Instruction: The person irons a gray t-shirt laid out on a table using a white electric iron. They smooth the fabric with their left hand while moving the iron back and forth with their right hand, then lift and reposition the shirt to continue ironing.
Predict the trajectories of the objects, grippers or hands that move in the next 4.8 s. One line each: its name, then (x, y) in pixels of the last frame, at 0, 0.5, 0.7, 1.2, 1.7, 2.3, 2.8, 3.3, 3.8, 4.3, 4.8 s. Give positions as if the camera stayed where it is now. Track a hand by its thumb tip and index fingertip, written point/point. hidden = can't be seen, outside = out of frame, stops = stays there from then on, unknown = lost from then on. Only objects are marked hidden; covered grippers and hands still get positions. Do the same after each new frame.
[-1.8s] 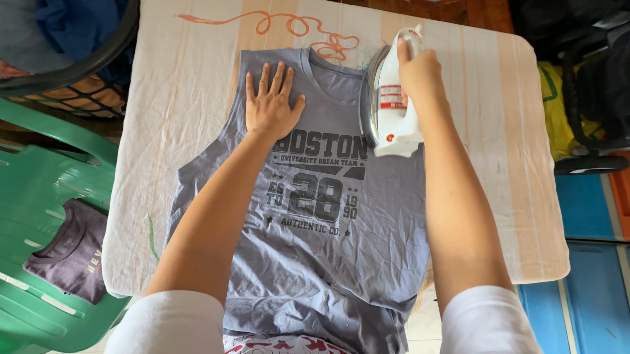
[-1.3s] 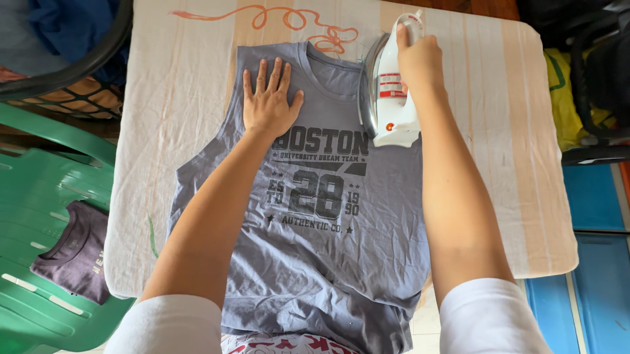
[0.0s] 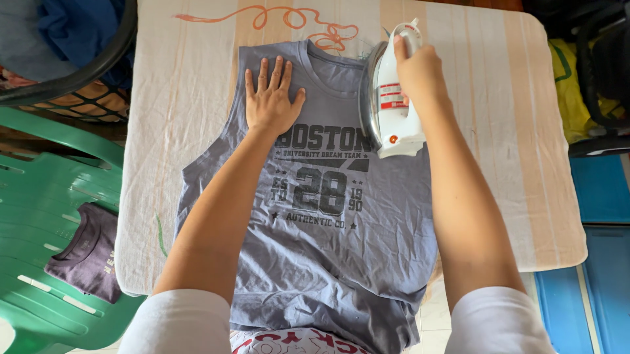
white electric iron: (394, 94) (393, 76) (394, 79) (392, 83) (393, 90) (393, 70) (393, 93) (393, 79) (393, 83) (398, 87) (374, 94)
right hand: (394, 38)/(410, 64) (396, 14)/(414, 39) (397, 20)/(414, 45) (397, 23)/(415, 49) (394, 32)/(413, 56) (399, 7)/(414, 31) (396, 33)/(417, 57) (396, 18)/(412, 43) (395, 22)/(414, 48) (395, 27)/(413, 58) (366, 39)/(385, 73)

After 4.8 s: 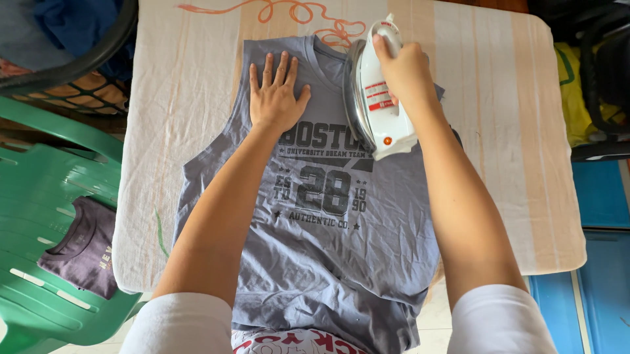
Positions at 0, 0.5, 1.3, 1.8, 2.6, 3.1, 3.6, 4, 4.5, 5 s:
white electric iron: (380, 94) (378, 80) (374, 76) (378, 87) (378, 91) (373, 75) (352, 80) (347, 78) (351, 78) (368, 76)
left hand: (308, 87)/(293, 58) (310, 88)/(295, 58) (308, 89)/(294, 60) (308, 90)/(292, 60) (308, 90)/(292, 60) (304, 90)/(290, 61) (287, 80)/(278, 53) (261, 53)/(249, 38) (290, 76)/(280, 52) (291, 76)/(274, 50)
right hand: (374, 39)/(391, 74) (371, 22)/(391, 50) (366, 18)/(386, 45) (369, 32)/(388, 63) (371, 35)/(388, 68) (362, 15)/(381, 53) (329, 33)/(352, 50) (324, 28)/(349, 53) (328, 32)/(347, 46) (350, 36)/(379, 57)

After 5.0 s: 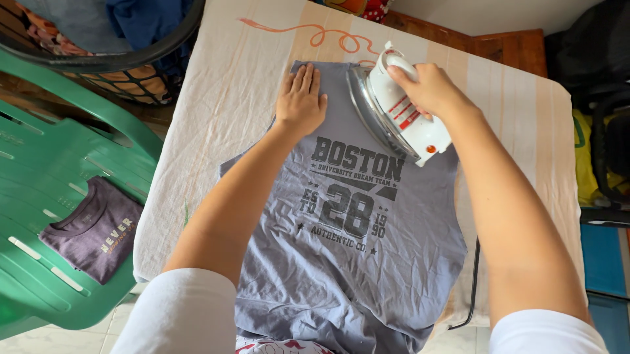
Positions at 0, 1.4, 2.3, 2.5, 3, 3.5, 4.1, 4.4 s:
white electric iron: (400, 109) (398, 104) (398, 104) (397, 104) (396, 102) (385, 100) (377, 100) (379, 103)
right hand: (390, 71)/(412, 93) (387, 62)/(408, 91) (385, 64)/(405, 89) (386, 60)/(405, 86) (384, 59)/(404, 85) (381, 48)/(393, 81) (370, 47)/(386, 74) (371, 53)/(388, 76)

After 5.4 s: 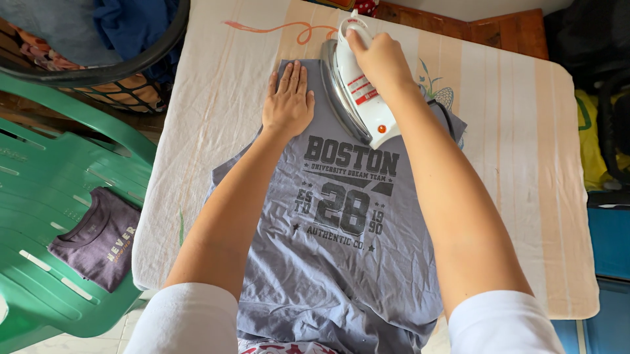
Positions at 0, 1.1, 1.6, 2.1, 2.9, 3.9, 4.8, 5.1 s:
white electric iron: (361, 87) (399, 130) (392, 118) (410, 126) (421, 133) (346, 96) (328, 86) (328, 74)
left hand: (310, 92)/(301, 67) (311, 92)/(303, 68) (297, 94)/(295, 68) (298, 95)/(295, 68) (298, 95)/(295, 69) (291, 99)/(295, 73) (258, 146)/(235, 158) (260, 147)/(240, 157)
right hand: (349, 34)/(371, 54) (388, 97)/(409, 112) (372, 85)/(388, 96) (400, 93)/(417, 112) (414, 102)/(431, 119) (330, 40)/(350, 70) (318, 29)/(335, 54) (320, 15)/(336, 34)

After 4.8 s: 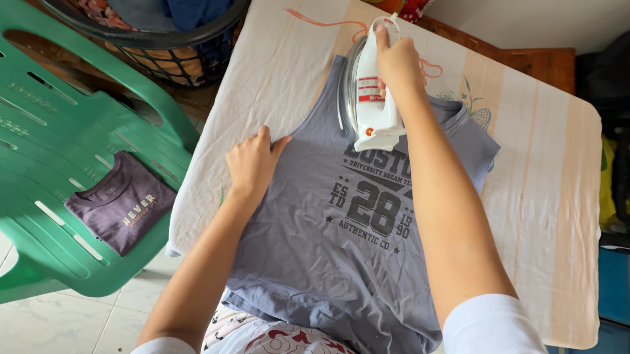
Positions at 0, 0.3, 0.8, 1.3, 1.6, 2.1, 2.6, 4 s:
white electric iron: (372, 88) (373, 75) (378, 82) (377, 88) (378, 77) (378, 88) (379, 69) (362, 100)
left hand: (289, 138)/(264, 146) (291, 139)/(269, 145) (315, 145)/(302, 117) stops
right hand: (377, 27)/(387, 57) (382, 12)/(391, 35) (388, 19)/(392, 49) (385, 30)/(394, 55) (385, 12)/(394, 41) (385, 28)/(395, 54) (386, 5)/(397, 30) (372, 39)/(378, 75)

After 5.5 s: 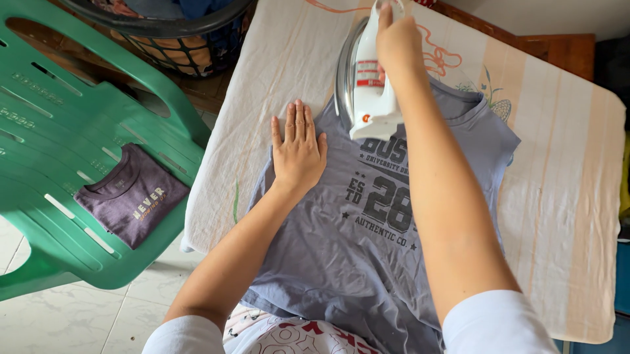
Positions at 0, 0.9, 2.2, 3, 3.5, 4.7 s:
white electric iron: (371, 75) (370, 59) (371, 54) (484, 158) (456, 160) (464, 170)
right hand: (384, 4)/(390, 33) outside/(394, 9) outside/(387, 17) (488, 126)/(503, 149) (452, 129)/(463, 148) (461, 140)/(471, 157)

